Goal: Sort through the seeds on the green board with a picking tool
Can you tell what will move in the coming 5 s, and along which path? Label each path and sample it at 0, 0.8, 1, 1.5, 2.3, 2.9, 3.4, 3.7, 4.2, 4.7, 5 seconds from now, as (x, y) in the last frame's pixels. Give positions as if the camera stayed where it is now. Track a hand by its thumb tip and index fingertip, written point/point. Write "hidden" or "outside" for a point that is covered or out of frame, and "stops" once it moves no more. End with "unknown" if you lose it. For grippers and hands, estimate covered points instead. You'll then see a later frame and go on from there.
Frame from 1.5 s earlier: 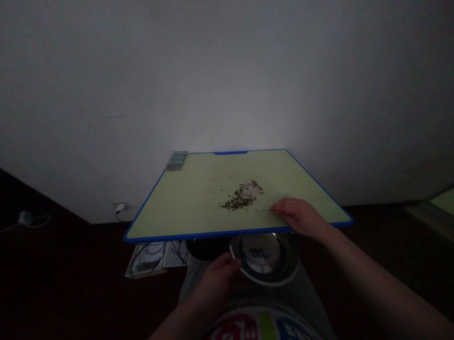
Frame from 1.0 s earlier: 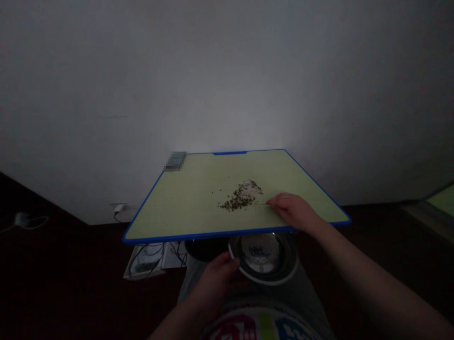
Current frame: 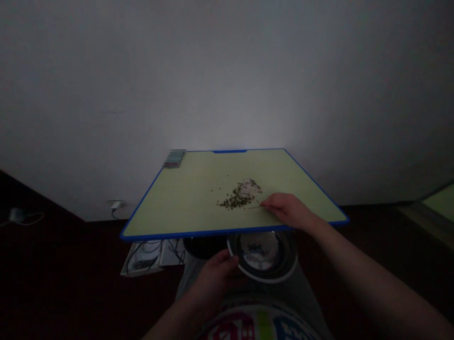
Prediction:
clear plastic picking tool: (256, 207) (254, 205) (250, 204) (251, 208) (235, 208) (233, 211) (268, 200) (255, 203) (235, 215) (268, 202) (256, 204)
right hand: (267, 207)/(258, 208) (263, 205)/(256, 204) (261, 204)/(253, 205) (260, 208)/(253, 210) (244, 208)/(235, 207) (240, 211)/(233, 212) (274, 202)/(268, 203) (262, 205)/(256, 205) (241, 213)/(235, 217) (273, 204)/(267, 200) (263, 207)/(257, 202)

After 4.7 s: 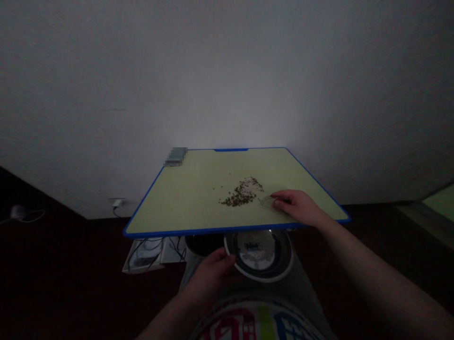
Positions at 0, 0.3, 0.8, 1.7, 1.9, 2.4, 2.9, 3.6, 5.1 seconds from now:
clear plastic picking tool: (269, 200) (257, 203) (248, 220) (280, 211) (279, 198) (265, 195) (267, 201) (254, 204) (242, 205)
steel bowl with white rice: (258, 251) (256, 250) (255, 249) (284, 243) (284, 243) (283, 247) stops
steel bowl with green beans: (206, 243) (206, 243) (206, 243) (206, 243) (206, 243) (206, 243) (212, 245) (233, 248) (231, 250)
left hand: (237, 255)/(239, 252) (233, 254)/(236, 251) (233, 254)/(236, 249) (268, 244)/(268, 239) (265, 242)/(267, 242) (203, 253)/(210, 258) (200, 253)/(200, 252) (218, 259)/(218, 258) (219, 257)/(221, 252)
right hand: (274, 203)/(268, 199) (264, 206)/(258, 201) (255, 223)/(248, 223) (287, 214)/(282, 209) (285, 201)/(281, 199) (274, 199)/(267, 197) (275, 206)/(268, 203) (258, 205)/(253, 198) (252, 207)/(245, 205)

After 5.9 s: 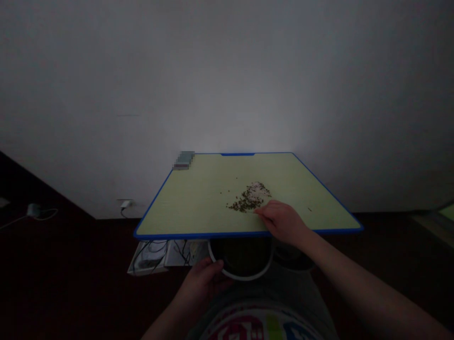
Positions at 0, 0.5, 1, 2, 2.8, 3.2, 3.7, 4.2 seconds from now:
right hand: (262, 215)/(253, 213) (261, 215)/(252, 212) (260, 217)/(251, 216) (260, 215)/(253, 214) (261, 220)/(252, 221) (257, 220)/(247, 221) (260, 212)/(252, 211) (259, 216)/(251, 216)

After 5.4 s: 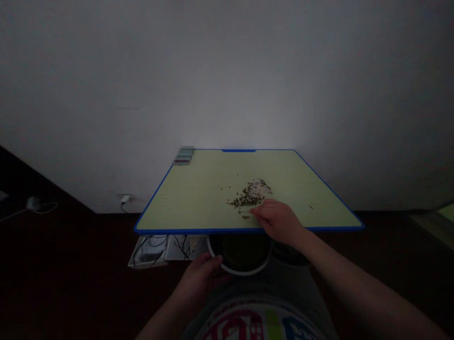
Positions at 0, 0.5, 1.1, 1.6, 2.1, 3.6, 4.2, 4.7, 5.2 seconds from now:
clear plastic picking tool: (247, 212) (247, 206) (246, 209) (241, 205) (237, 205) (237, 217) (254, 222) (289, 189) (285, 183)
right hand: (257, 216)/(249, 214) (257, 211)/(249, 208) (256, 213)/(247, 211) (250, 209)/(242, 207) (246, 209)/(239, 206) (244, 218)/(235, 212) (263, 223)/(256, 218) (295, 193)/(293, 189) (288, 185)/(287, 180)

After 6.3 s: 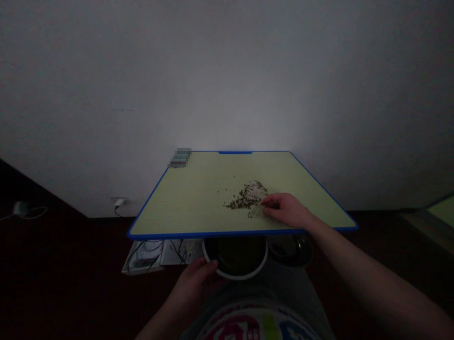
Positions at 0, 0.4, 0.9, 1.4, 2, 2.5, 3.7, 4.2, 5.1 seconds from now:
left hand: (220, 261)/(221, 257) (221, 262)/(222, 258) (222, 264)/(224, 260) (222, 264)/(223, 260) (221, 264)/(222, 260) (221, 263)/(224, 260) (222, 263)/(224, 257) (222, 263)/(224, 258) (221, 269)/(220, 266)

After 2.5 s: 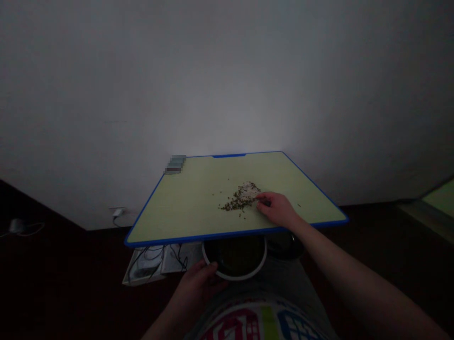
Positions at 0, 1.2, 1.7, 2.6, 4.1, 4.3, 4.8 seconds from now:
clear plastic picking tool: (253, 201) (249, 202) (248, 202) (249, 202) (230, 211) (229, 221) (249, 194)
left hand: (219, 264)/(221, 260) (219, 264)/(222, 258) (219, 264)/(221, 259) (218, 270)/(217, 267) (230, 272)/(230, 269) stops
right hand: (259, 205)/(255, 200) (256, 206)/(250, 201) (255, 206)/(249, 201) (256, 206)/(249, 201) (238, 212)/(229, 206) (236, 220)/(227, 214) (254, 200)/(248, 193)

